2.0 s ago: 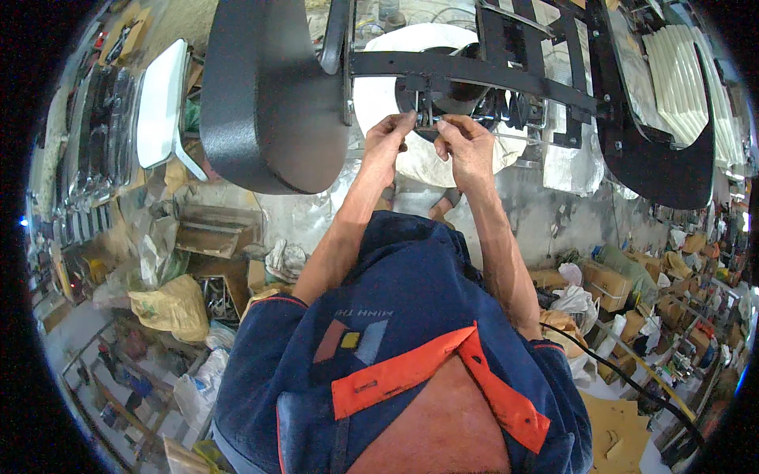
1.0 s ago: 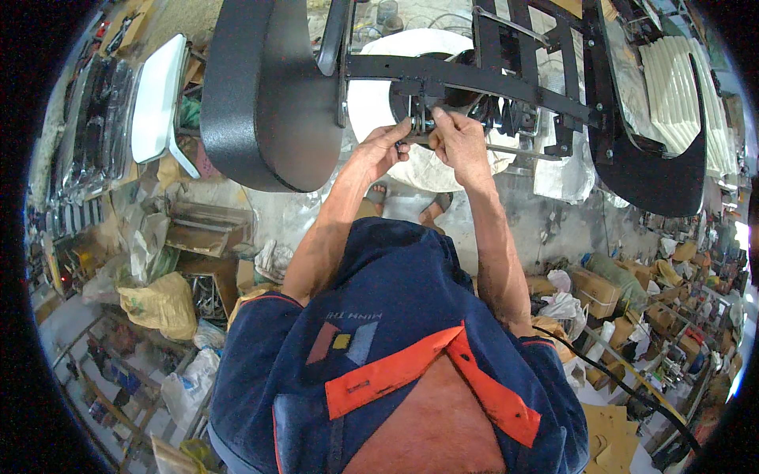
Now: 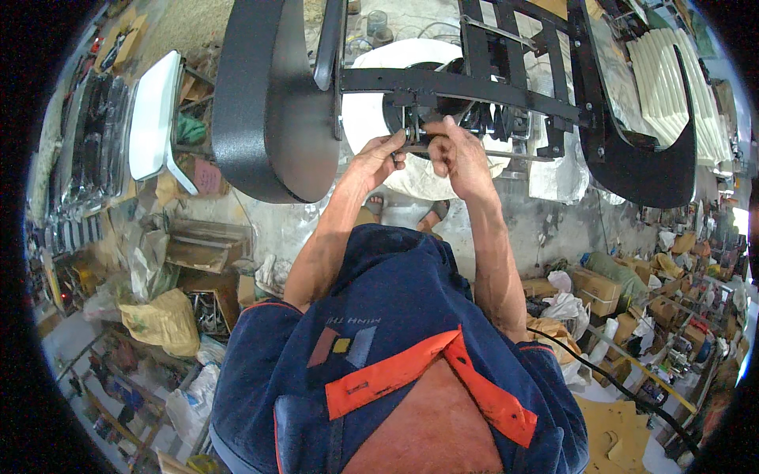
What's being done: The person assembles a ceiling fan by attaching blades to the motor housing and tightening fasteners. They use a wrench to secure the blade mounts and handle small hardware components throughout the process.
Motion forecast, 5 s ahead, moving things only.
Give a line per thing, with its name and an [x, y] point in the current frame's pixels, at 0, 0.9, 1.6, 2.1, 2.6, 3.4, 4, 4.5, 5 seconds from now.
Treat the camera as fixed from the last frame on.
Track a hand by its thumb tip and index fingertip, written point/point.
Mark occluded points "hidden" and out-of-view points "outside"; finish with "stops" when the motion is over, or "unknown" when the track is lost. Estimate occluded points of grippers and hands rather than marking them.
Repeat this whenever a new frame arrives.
left hand: [403, 130]/[408, 139] [398, 133]/[408, 137] [376, 132]/[386, 137] [404, 193]/[413, 186] [407, 183]/[412, 174] [396, 182]/[398, 180] [415, 195]/[414, 192] [480, 205]/[478, 198] [543, 136]/[539, 132]
right hand: [454, 117]/[431, 139] [422, 128]/[420, 145] [416, 129]/[418, 134] [411, 207]/[413, 196] [431, 166]/[429, 159] [426, 137]/[422, 133] [451, 114]/[424, 138] [507, 164]/[496, 168] [546, 227]/[541, 220]

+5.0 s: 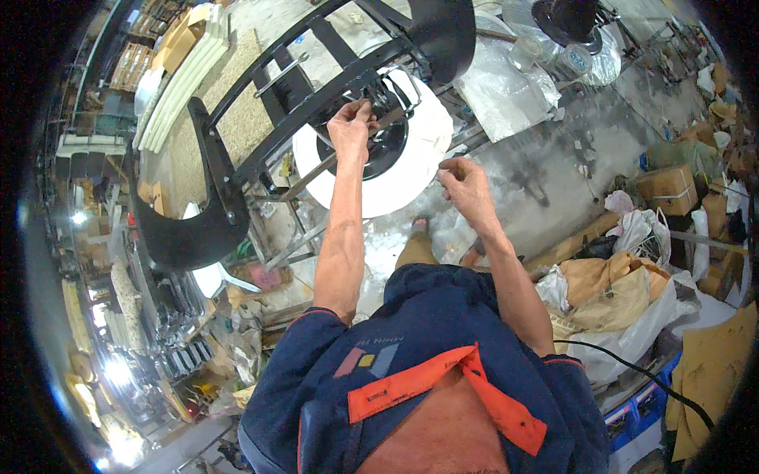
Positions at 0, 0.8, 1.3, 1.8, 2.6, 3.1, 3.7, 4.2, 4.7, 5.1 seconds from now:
flat metal bar with holes: [332, 161] [319, 174] hidden hidden hidden hidden hidden hidden hidden hidden
tan cardboard sheets: [712, 373] [712, 373] [712, 373] [693, 400] hidden hidden [744, 310] [743, 307] [742, 305] [740, 298]
left hand: [368, 105]/[368, 104] [367, 112]/[369, 109] [338, 99]/[343, 98] [426, 199]/[419, 194] [472, 194]/[463, 184] [710, 340]/[725, 343] unknown
right hand: [441, 173]/[441, 169] [452, 163]/[455, 152] [640, 325]/[640, 324] [677, 388]/[674, 401] [710, 318]/[726, 325] [715, 308]/[728, 315] [671, 373]/[674, 369] [665, 374]/[671, 370] [672, 367]/[674, 366] [672, 375]/[674, 374]

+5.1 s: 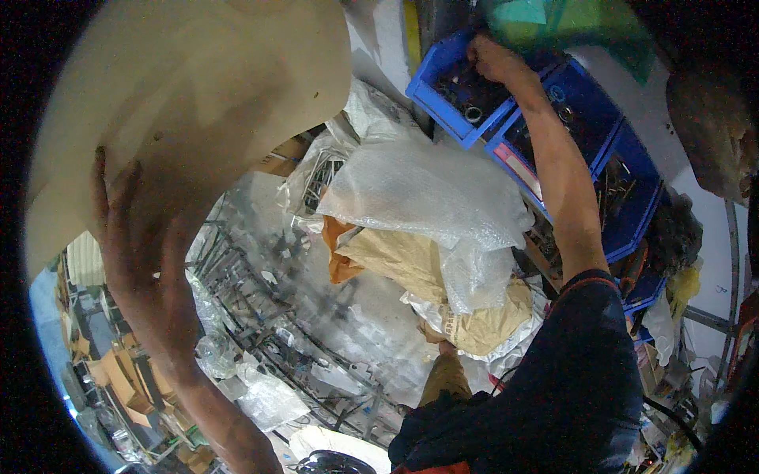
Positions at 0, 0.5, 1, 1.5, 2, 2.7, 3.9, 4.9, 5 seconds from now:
silver combination wrench: hidden hidden hidden hidden hidden hidden [461, 66] [343, 425] [310, 452]
tan cardboard sheets: [190, 107] [206, 93] [214, 83] [222, 62] [216, 69] [196, 95] [158, 110] hidden hidden
left hand: [172, 220]/[136, 166] [171, 212]/[141, 160] [178, 205]/[148, 155] [164, 206]/[133, 148] [173, 200]/[145, 146] [171, 203]/[141, 150] [169, 212]/[142, 154] [273, 425]/[267, 391] [263, 446]/[262, 419]
right hand: [475, 60]/[472, 53] [472, 66]/[464, 56] [465, 74]/[459, 64] [475, 82]/[468, 68] [485, 65]/[481, 52] [486, 61]/[483, 51] [463, 70]/[454, 63] [345, 424]/[332, 431] [322, 455]/[306, 459]

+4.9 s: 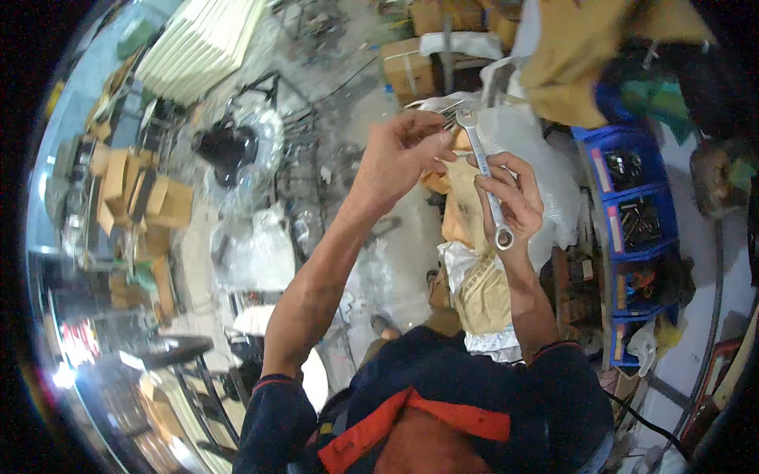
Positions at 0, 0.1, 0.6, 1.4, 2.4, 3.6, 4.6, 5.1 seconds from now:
silver combination wrench: [485, 178] [411, 210] [264, 345] [245, 376] [272, 404] [251, 388] [252, 379] [249, 380]
steel combination wrench: hidden hidden [201, 411] [201, 411] [195, 406] [214, 379] [207, 377] [207, 376]
left hand: [451, 136]/[451, 124] [378, 176]/[385, 165] [249, 345]/[248, 346] [240, 385]/[242, 382] [261, 402]/[255, 398] [233, 385]/[235, 380] [242, 377]/[246, 378] [236, 376]/[239, 379]
right hand: [475, 189]/[479, 174] [414, 224]/[405, 211] [288, 351]/[277, 338] [252, 376]/[247, 372] [203, 407]/[202, 406] [218, 377]/[214, 378] [211, 376]/[211, 375] [211, 376]/[211, 375]

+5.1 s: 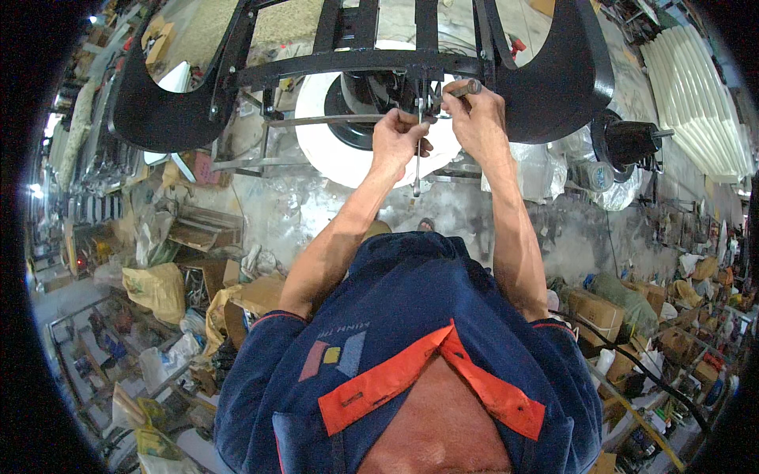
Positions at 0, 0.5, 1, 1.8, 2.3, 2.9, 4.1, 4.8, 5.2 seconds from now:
silver combination wrench: [419, 148] [415, 164] [363, 152] [377, 172] [415, 148] [416, 134] [416, 132] [370, 127] [347, 143]
steel combination wrench: [458, 92] [458, 89] [456, 86] [455, 80] [451, 79] [450, 83] [449, 79] [450, 73] [450, 71]
left hand: [427, 122]/[420, 125] [419, 143]/[415, 148] [355, 121]/[355, 128] [384, 155]/[390, 157] [423, 120]/[431, 129] [421, 129]/[424, 130] [422, 135]/[416, 136] [377, 125]/[370, 128] [332, 121]/[340, 128]
right hand: [450, 94]/[449, 91] [451, 92]/[449, 88] [449, 89]/[447, 87] [446, 83]/[447, 85] [443, 83]/[444, 82] [441, 85]/[443, 84] [441, 79]/[444, 80] stops

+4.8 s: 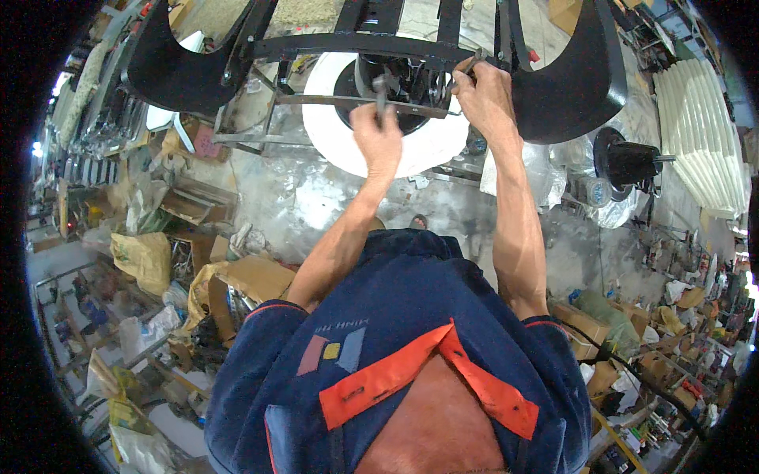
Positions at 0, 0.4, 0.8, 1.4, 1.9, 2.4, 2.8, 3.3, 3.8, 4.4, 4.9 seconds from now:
silver combination wrench: [381, 113] [355, 127] [328, 133] [333, 146] [416, 97] [408, 99] [411, 100] [411, 103] [404, 103] [400, 124] [411, 130]
steel combination wrench: [467, 69] [468, 67] [464, 66] [468, 75] [475, 80] [472, 145] [453, 152] [451, 152] [451, 139] [443, 136] [429, 132]
left hand: [388, 111]/[380, 114] [344, 103]/[350, 110] [335, 100]/[334, 109] [344, 119]/[346, 129] [426, 88]/[425, 100] [434, 88]/[430, 94] [433, 92]/[432, 94] [435, 91]/[434, 95] [428, 89]/[425, 94] [407, 106]/[413, 97] [421, 116]/[427, 108]
right hand: [460, 71]/[461, 73] [460, 71]/[460, 74] [458, 70]/[459, 71] [459, 77]/[461, 78] [465, 82]/[464, 81] [454, 150]/[457, 134] [449, 172]/[452, 156] [448, 167]/[455, 154] [449, 152]/[456, 137] [442, 155]/[448, 139] [422, 150]/[435, 134]

